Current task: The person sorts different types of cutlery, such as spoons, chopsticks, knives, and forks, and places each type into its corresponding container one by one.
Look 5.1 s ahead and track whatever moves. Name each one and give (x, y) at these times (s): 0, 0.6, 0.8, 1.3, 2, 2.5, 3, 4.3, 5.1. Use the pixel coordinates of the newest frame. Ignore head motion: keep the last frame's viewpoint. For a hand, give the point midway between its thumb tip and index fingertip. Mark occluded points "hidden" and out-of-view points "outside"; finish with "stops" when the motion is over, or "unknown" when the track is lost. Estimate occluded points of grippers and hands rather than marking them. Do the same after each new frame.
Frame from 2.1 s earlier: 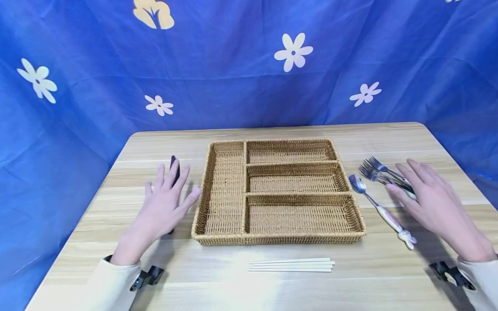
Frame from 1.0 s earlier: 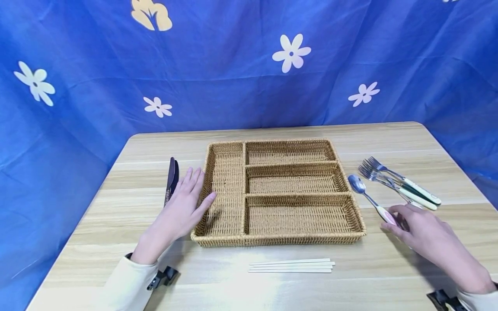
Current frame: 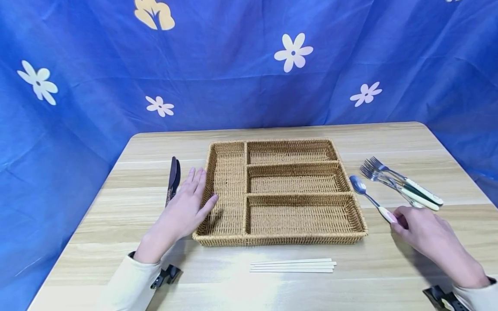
spoon with white and pink handle: (381, 209) (380, 204) (378, 197) (377, 187) (371, 181) (367, 177) (363, 172) (330, 164) (305, 152)
right hand: (380, 225) (381, 217) (382, 212) (381, 198) (375, 191) (370, 184) (372, 180) (339, 164) (314, 152)

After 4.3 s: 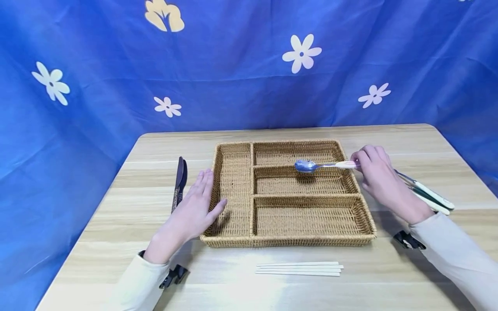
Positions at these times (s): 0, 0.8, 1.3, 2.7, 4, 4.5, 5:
spoon with white and pink handle: (337, 165) (312, 153) (307, 156) (301, 159) stops
right hand: (347, 166) (321, 154) (312, 153) (327, 202) (310, 277) (321, 277) (320, 277)

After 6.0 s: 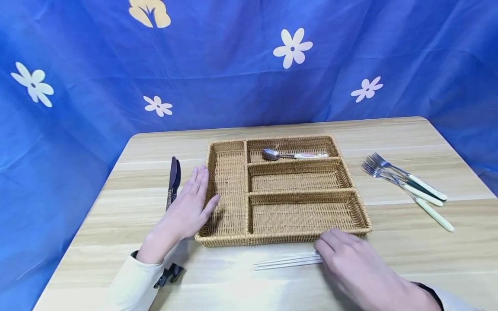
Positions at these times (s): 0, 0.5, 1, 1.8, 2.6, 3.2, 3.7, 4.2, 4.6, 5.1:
white chopstick: (296, 261) (297, 221) (296, 207) stops
left hand: (200, 182) (200, 179) (211, 178) (213, 182) (212, 181) (209, 179) (207, 179) (204, 177) (203, 178) (198, 177)
right hand: (309, 252) (318, 224) (314, 208) (312, 207) (305, 221) (299, 268) (311, 269) (316, 265) (316, 262) (317, 266)

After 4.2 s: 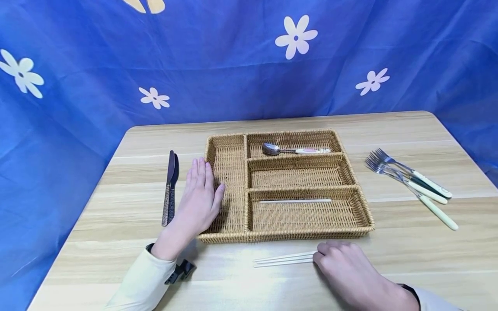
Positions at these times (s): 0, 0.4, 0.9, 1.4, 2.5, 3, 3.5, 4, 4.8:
white chopstick: (295, 263) (296, 263) (297, 264) (296, 263) (295, 271) (293, 269) (294, 231) (297, 207) (297, 203)
right hand: (317, 264) (317, 261) (318, 265) (318, 264) (314, 269) (305, 266) (315, 233) (315, 206) (313, 205)

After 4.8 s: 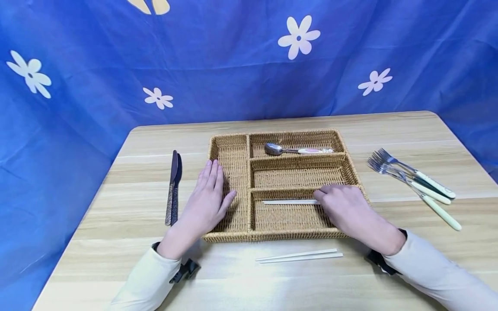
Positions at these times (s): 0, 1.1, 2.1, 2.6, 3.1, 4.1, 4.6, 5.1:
white chopstick: (301, 258) (301, 258) (300, 262) (300, 261) (301, 262) (301, 260) (300, 233) (302, 208)
right hand: (315, 204) (307, 255) (321, 261) (319, 260) (316, 260) (319, 259) (329, 237) (327, 210)

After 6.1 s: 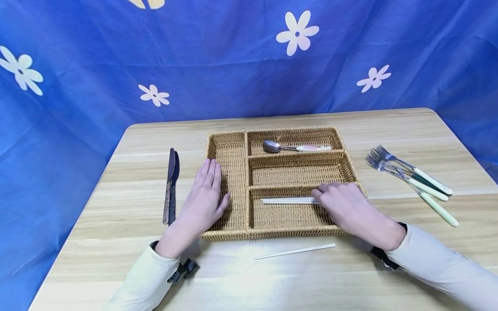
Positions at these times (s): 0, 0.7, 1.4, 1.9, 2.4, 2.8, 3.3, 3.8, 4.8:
white chopstick: (296, 251) (296, 251) (296, 251) (298, 256) (298, 252) (298, 240) (301, 208) stops
right hand: (314, 201) (308, 241) (313, 255) (318, 257) (317, 252) (322, 242) (323, 214) (319, 207) (318, 204)

